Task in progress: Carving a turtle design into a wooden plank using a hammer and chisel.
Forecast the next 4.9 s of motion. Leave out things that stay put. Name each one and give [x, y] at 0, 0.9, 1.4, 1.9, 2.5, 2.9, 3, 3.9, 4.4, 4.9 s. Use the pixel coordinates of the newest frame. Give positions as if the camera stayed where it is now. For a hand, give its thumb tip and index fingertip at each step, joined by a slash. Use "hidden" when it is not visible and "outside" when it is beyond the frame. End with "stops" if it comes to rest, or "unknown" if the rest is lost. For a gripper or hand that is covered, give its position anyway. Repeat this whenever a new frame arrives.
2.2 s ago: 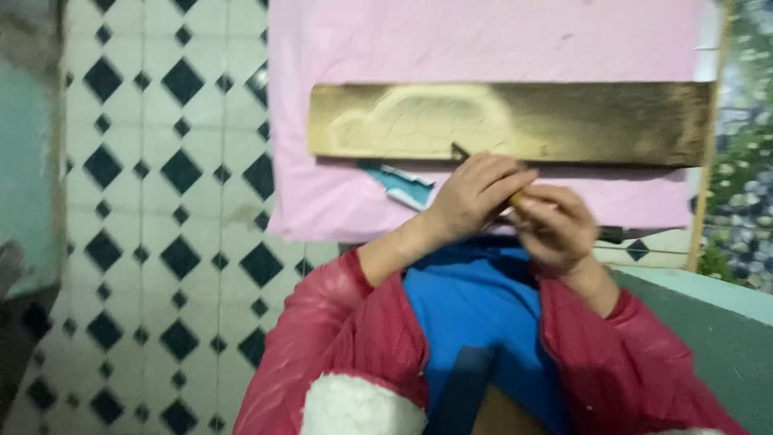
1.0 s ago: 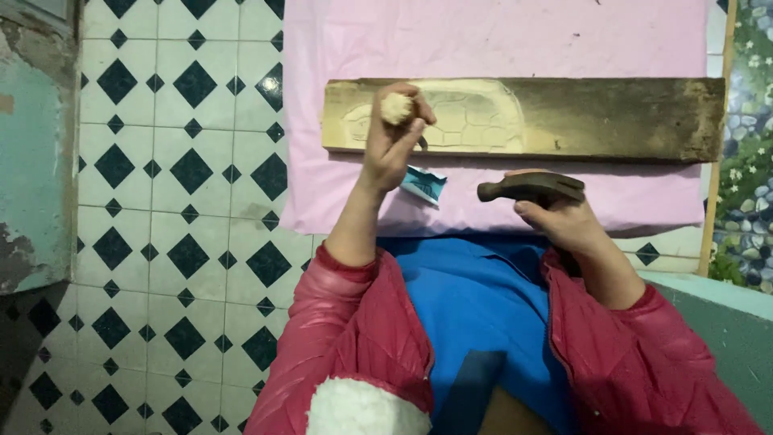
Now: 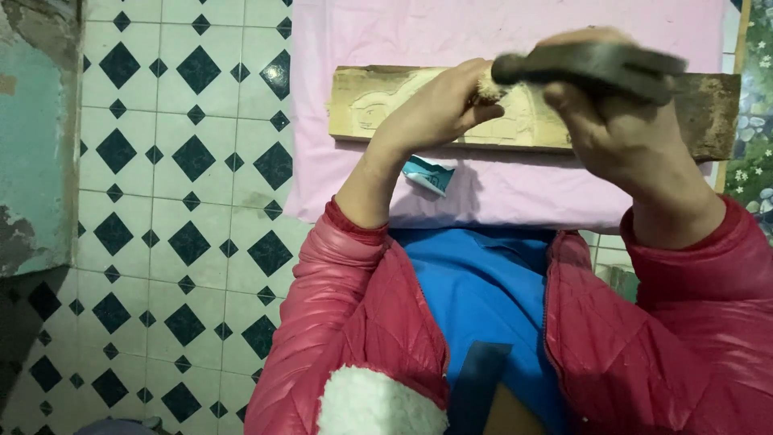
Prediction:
wooden-handled chisel: [483, 94] [482, 82] [486, 83] [487, 82] [488, 82] [489, 82] [490, 83] [485, 83] [444, 76] [431, 93]
claw hammer with black handle: [588, 66] [607, 48] [581, 36] [595, 36] [582, 42] [597, 37] [584, 42] [595, 48] [641, 37] [625, 110]
left hand: [502, 113]/[513, 74] [502, 100]/[493, 78] [503, 102]/[491, 86] [505, 101]/[494, 78] [507, 98]/[490, 85] [508, 99]/[496, 81] [509, 101]/[498, 78] [511, 101]/[496, 73] [471, 80]/[457, 46] [444, 93]/[433, 79]
right hand: [548, 91]/[544, 52] [561, 66]/[557, 45] [529, 57]/[512, 35] [546, 54]/[541, 26] [530, 59]/[528, 35] [547, 55]/[541, 27] [533, 59]/[529, 33] [540, 63]/[539, 37] [599, 50]/[591, 21] [597, 118]/[590, 94]

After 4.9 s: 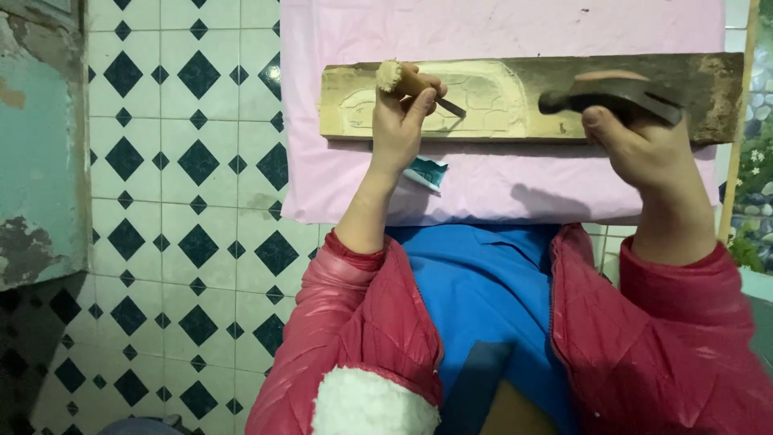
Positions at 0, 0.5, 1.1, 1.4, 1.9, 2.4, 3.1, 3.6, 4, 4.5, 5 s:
wooden-handled chisel: [417, 89] [439, 87] [451, 81] [454, 82] [453, 82] [475, 58] [558, 103] stops
claw hammer with black handle: [614, 98] [544, 33] [525, 41] [536, 34] [506, 54] [595, 40] [689, 87] [687, 78] [692, 88] stops
left hand: [429, 88]/[417, 75] [462, 92]/[434, 68] [474, 86]/[455, 69] [473, 86]/[455, 68] [466, 73]/[453, 51] [490, 70]/[494, 47] [588, 105]/[558, 105] [572, 94]/[545, 104] [570, 99]/[547, 107] [559, 102]/[548, 108] [550, 100]/[550, 109]
right hand: [586, 107]/[578, 82] [486, 63]/[479, 15] [470, 68]/[458, 52] [486, 56]/[465, 37] [451, 69]/[437, 53] [567, 46]/[576, 75] [695, 100]/[678, 84] [683, 85]/[672, 127] [682, 91]/[676, 105] [672, 93]/[676, 142] [674, 94]/[668, 130]

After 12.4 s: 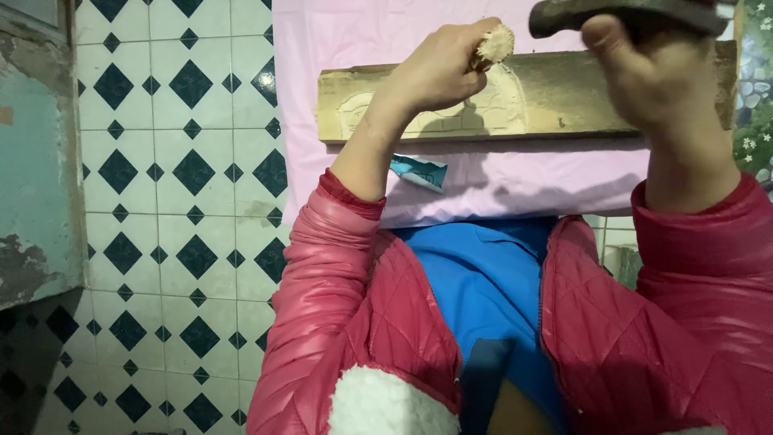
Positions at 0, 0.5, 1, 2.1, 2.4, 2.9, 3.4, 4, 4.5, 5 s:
wooden-handled chisel: [486, 56] [489, 45] [494, 45] [474, 58] [475, 48] [474, 61] [479, 58] [478, 56] [482, 60] [469, 58]
claw hammer with black handle: hidden [599, 19] [599, 16] [573, 29] [569, 36] [580, 44] [568, 53] [584, 48] [574, 49] [567, 55]
left hand: [468, 71]/[494, 55] [474, 61]/[500, 46] [481, 60]/[506, 48] [460, 71]/[479, 65] [486, 75]/[489, 51] [478, 85]/[483, 54] [479, 73]/[490, 51] [476, 76]/[481, 55] [481, 77]/[496, 49] [463, 77]/[474, 53]

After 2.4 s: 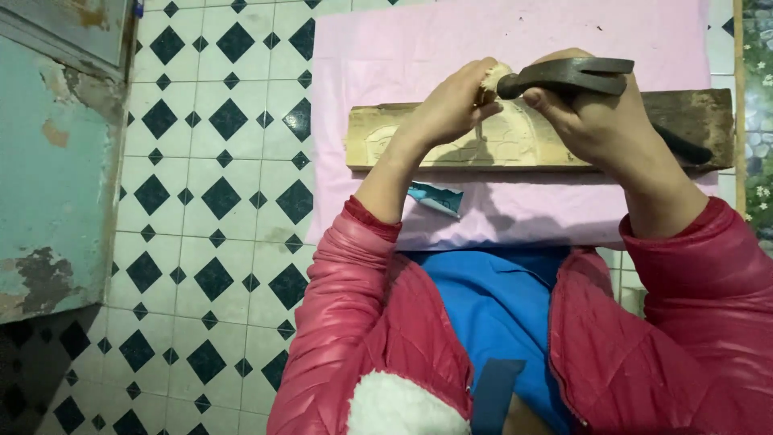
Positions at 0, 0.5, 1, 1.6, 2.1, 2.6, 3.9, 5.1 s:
wooden-handled chisel: [489, 88] [488, 99] [493, 96] [492, 95] [496, 98] [484, 97] [479, 79] [473, 71]
claw hammer with black handle: [570, 76] [580, 83] [569, 89] [583, 84] [574, 86] [569, 91] [553, 77] [537, 51]
left hand: [499, 111]/[502, 91] [492, 119]/[496, 93] [493, 109]/[503, 90] [490, 112]/[495, 94] [495, 113]/[508, 89] [478, 113]/[489, 93] [490, 100]/[476, 75] [490, 84]/[479, 59]
right hand: [525, 95]/[534, 69] [535, 101]/[544, 78] [521, 102]/[529, 79] [534, 102]/[543, 74] [523, 96]/[536, 70] [521, 99]/[532, 79] [503, 87]/[515, 58] [500, 63]/[507, 52]

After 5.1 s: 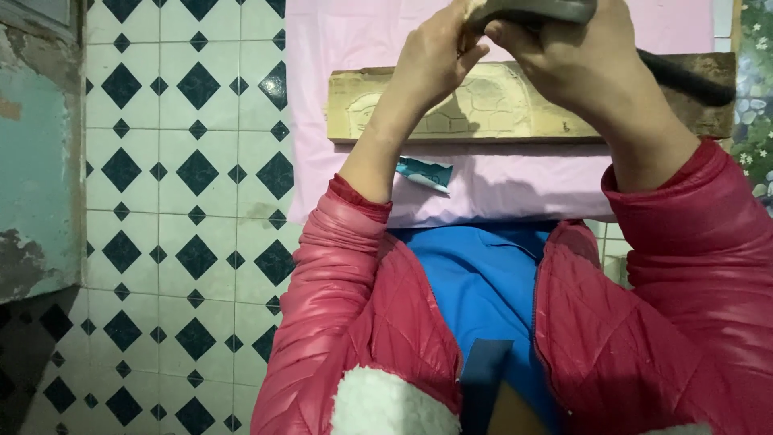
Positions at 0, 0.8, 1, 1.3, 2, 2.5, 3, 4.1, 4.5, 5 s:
wooden-handled chisel: [466, 34] [461, 61] [460, 65] [456, 67] [456, 67] [452, 68] [454, 68] stops
claw hammer with black handle: [540, 11] [581, 30] [572, 31] [530, 50] [527, 60] [527, 58] [527, 55] [537, 64] [539, 68] [542, 55]
left hand: [484, 49]/[473, 20] [463, 83]/[463, 62] [458, 84]/[464, 65] [458, 78]/[469, 63] [456, 77]/[463, 68] [457, 84]/[457, 69] [462, 83]/[460, 69] [469, 91]/[468, 63] [468, 92]/[463, 67] [468, 89]/[459, 66]
right hand: [498, 24]/[506, 12] [524, 44]/[532, 40] [513, 53]/[526, 28] [471, 60]/[486, 30] [466, 70]/[485, 35] [476, 69]/[487, 41] [475, 66]/[488, 37] [480, 67]/[496, 40] [485, 74]/[502, 43] [485, 61]/[500, 37]

